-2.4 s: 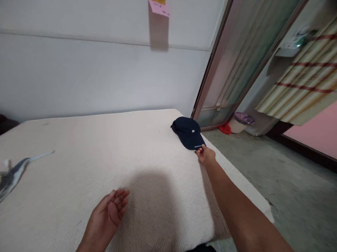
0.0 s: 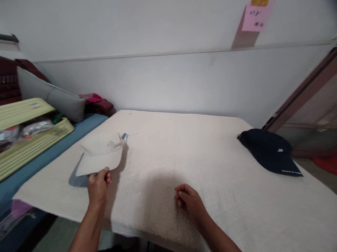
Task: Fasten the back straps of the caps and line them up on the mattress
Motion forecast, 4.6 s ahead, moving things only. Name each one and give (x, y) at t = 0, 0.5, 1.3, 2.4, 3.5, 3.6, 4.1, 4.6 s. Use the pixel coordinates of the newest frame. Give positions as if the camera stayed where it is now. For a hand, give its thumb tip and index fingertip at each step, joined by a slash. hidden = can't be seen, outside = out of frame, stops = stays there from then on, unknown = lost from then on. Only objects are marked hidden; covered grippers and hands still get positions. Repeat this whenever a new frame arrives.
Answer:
beige baseball cap: (102, 150) (160, 150) (193, 215) (194, 240) (193, 247) (194, 247) (194, 249) (194, 251)
left hand: (109, 168)/(106, 174) (161, 187)/(159, 198) unknown
right hand: (178, 193)/(177, 191) (191, 178)/(182, 183) (209, 207)/(197, 200) (203, 192)/(200, 192) (197, 205)/(194, 207) (197, 206)/(194, 208) (198, 207)/(197, 210) (196, 210)/(195, 214)

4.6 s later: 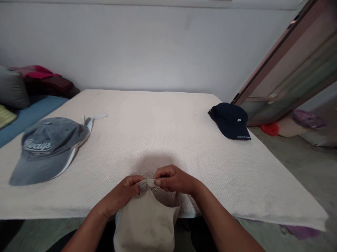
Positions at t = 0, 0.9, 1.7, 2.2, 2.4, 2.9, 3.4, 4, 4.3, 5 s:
beige baseball cap: (145, 221) (146, 226) (148, 228) (147, 226) (147, 224) (148, 223) (148, 228) (149, 225) (149, 226) (153, 227)
left hand: (146, 185)/(147, 189) (149, 190)/(150, 193) (147, 190)/(150, 190) (148, 187)/(147, 192) (149, 185)/(151, 188) (149, 183)/(153, 187) (152, 191)/(153, 195) (150, 192)/(150, 192) (151, 189)/(149, 190) (152, 195)/(156, 188)
right hand: (156, 183)/(156, 186) (156, 190)/(159, 192) (157, 194)/(161, 196) (155, 190)/(155, 191) (156, 185)/(151, 181) (158, 181)/(154, 183) (156, 192)/(159, 195) (155, 189)/(158, 192) (155, 190)/(152, 184) (151, 189)/(152, 183)

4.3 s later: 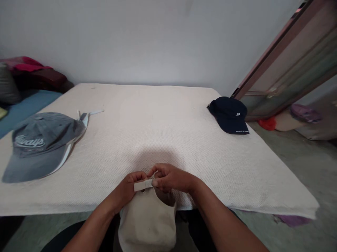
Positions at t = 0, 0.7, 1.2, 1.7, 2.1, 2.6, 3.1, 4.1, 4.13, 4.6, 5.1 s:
beige baseball cap: (147, 219) (150, 220) (152, 220) (156, 220) (155, 220) (165, 216) (176, 214) (187, 178) (187, 178) (168, 159) (183, 144)
left hand: (149, 184)/(147, 185) (150, 190)/(154, 183) (152, 191)/(158, 182) (153, 188)/(160, 184) (152, 185)/(160, 183) (157, 182)/(164, 183) (167, 178)/(172, 180) (157, 155)/(168, 158) (159, 156)/(168, 158) (138, 144)/(138, 134) unknown
right hand: (152, 185)/(150, 179) (149, 184)/(150, 178) (149, 186)/(149, 179) (152, 188)/(150, 182) (156, 189)/(150, 180) (157, 181)/(153, 174) (162, 173)/(161, 170) (205, 138)/(205, 142) (206, 138)/(206, 142) (203, 152)/(184, 153) (206, 157)/(192, 147)

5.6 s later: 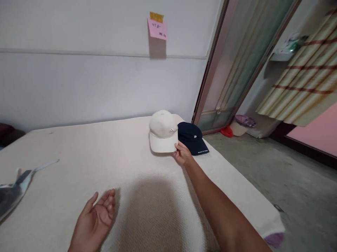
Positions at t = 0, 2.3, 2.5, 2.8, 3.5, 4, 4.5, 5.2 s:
beige baseball cap: (164, 131) (165, 141) stops
gray baseball cap with white lettering: (9, 197) outside outside outside (111, 213) outside outside outside
left hand: (104, 197)/(109, 191) outside outside outside outside (49, 251)/(52, 235) outside (87, 238)/(95, 239)
right hand: (174, 144)/(174, 141) (129, 195)/(132, 191) (127, 196)/(129, 192) (119, 203)/(121, 200) (134, 184)/(129, 181) outside (118, 209)/(108, 218) (122, 204)/(116, 208)

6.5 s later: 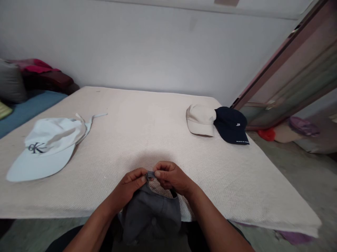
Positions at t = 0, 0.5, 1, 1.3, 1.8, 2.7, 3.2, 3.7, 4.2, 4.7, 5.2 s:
left hand: (149, 177)/(151, 179) (148, 176)/(152, 176) (149, 177)/(152, 179) (149, 176)/(151, 178) (150, 177)/(150, 178) (151, 178)/(150, 178) (152, 180)/(154, 178) (154, 182)/(154, 182) stops
right hand: (156, 173)/(157, 175) (156, 172)/(157, 174) (155, 174)/(154, 175) (156, 175)/(156, 176) (156, 178)/(155, 178) (154, 176)/(152, 173) (154, 180)/(150, 177) (156, 178)/(156, 178) (158, 183)/(158, 180) (162, 173)/(161, 170) (159, 177)/(157, 178)

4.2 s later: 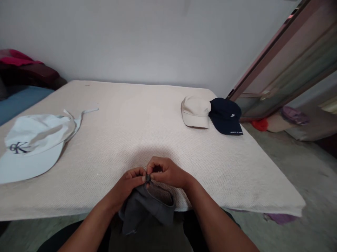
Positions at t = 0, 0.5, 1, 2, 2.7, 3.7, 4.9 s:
right hand: (151, 177)/(150, 174) (154, 167)/(153, 165) (151, 171)/(149, 173) (154, 181)/(155, 180) (154, 180)/(155, 179) (156, 182)/(156, 181) (153, 182)/(154, 181)

